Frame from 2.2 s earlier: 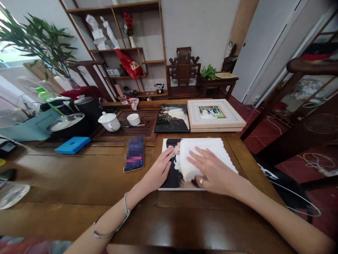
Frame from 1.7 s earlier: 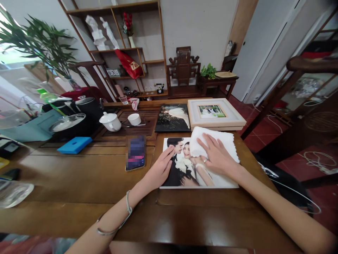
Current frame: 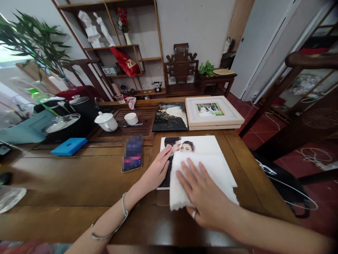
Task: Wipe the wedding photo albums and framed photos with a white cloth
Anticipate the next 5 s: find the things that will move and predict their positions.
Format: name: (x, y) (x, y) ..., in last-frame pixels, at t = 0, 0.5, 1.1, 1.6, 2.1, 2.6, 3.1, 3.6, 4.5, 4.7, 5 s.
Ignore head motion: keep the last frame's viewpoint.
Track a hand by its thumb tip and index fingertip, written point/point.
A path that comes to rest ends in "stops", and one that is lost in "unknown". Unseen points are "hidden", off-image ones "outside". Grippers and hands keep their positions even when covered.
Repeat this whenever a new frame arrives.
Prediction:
white cloth: (202, 179) (199, 167) (202, 159) (209, 189) (217, 158) (212, 159) (201, 199) (217, 167) (214, 177) (212, 150) (202, 172)
right hand: (183, 206)/(176, 173) (181, 187)/(180, 161) (192, 178)/(181, 157) (199, 219)/(180, 187) (210, 172)/(197, 154) (203, 169)/(192, 156) (196, 234)/(173, 197) (210, 186)/(194, 163) (201, 189)/(192, 166) (198, 161)/(194, 144) (188, 192)/(179, 167)

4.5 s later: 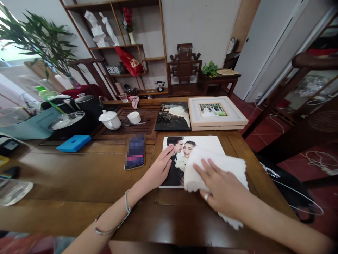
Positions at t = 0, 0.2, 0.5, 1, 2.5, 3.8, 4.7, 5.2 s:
white cloth: (217, 178) (215, 150) (205, 172) (204, 150) (205, 148) (209, 149) (201, 166) (208, 146)
right hand: (203, 189)/(194, 165) (201, 161)/(197, 143) (190, 192)/(181, 167) (193, 164)/(186, 146) (194, 161)/(188, 148) (195, 161)/(191, 143) (189, 187)/(180, 163) (195, 156)/(190, 141)

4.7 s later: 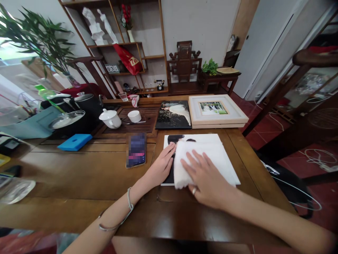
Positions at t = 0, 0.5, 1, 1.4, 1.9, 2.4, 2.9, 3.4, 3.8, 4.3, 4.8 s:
white cloth: (202, 164) (208, 143) (198, 168) (219, 152) (197, 191) (228, 173) (230, 180) (225, 154) (201, 153) (200, 147) (190, 139)
right hand: (190, 183)/(181, 161) (196, 154)/(190, 139) (190, 190)/(177, 168) (208, 166)/(200, 149) (181, 210)/(173, 181) (212, 178)/(206, 160) (216, 193)/(204, 168) (209, 155)/(208, 142) (193, 167)/(182, 152) (192, 161)/(183, 147) (178, 146)/(175, 140)

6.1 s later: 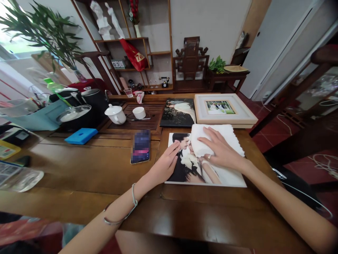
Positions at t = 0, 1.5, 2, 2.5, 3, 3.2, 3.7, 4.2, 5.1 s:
white cloth: (216, 143) (218, 143) (205, 167) (227, 167) (217, 142) (231, 154) (220, 160) (210, 174) (209, 162)
right hand: (205, 153)/(198, 139) (205, 153)/(199, 136) (193, 188)/(183, 161) (213, 182)/(204, 158) (205, 153)/(199, 135) (218, 162)/(211, 145) (198, 162)/(200, 150) (192, 189)/(182, 163) (194, 177)/(182, 155)

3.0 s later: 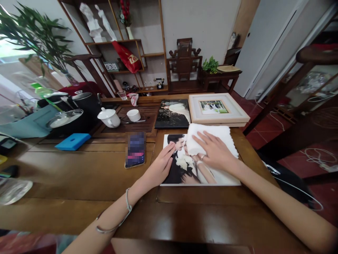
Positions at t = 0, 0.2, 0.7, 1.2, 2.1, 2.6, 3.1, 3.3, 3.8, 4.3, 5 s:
white cloth: (211, 142) (225, 153) (214, 160) (205, 174) (204, 162) (203, 162) (211, 153) (199, 184) (212, 153) (205, 169) (218, 143)
right hand: (200, 153)/(193, 136) (212, 162)/(206, 145) (192, 163)/(195, 151) (188, 191)/(177, 165) (189, 178)/(177, 156) (189, 181)/(178, 158) (194, 162)/(190, 143) (180, 206)/(174, 173) (195, 159)/(191, 142) (193, 188)/(180, 163) (200, 144)/(198, 131)

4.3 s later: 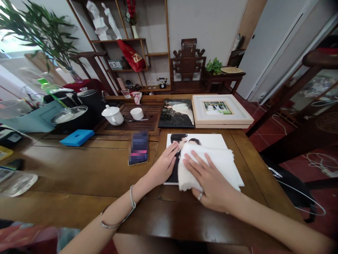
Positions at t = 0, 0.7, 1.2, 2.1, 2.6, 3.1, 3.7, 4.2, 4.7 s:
white cloth: (208, 169) (221, 143) (206, 161) (207, 152) (196, 142) (202, 165) (202, 166) (223, 146) (215, 151)
right hand: (196, 187)/(183, 162) (203, 144)/(201, 131) (194, 177)/(183, 155) (190, 154)/(185, 141) (181, 144)/(176, 138) (194, 182)/(179, 163) (194, 186)/(179, 163) (205, 150)/(201, 135) (203, 162)/(192, 146)

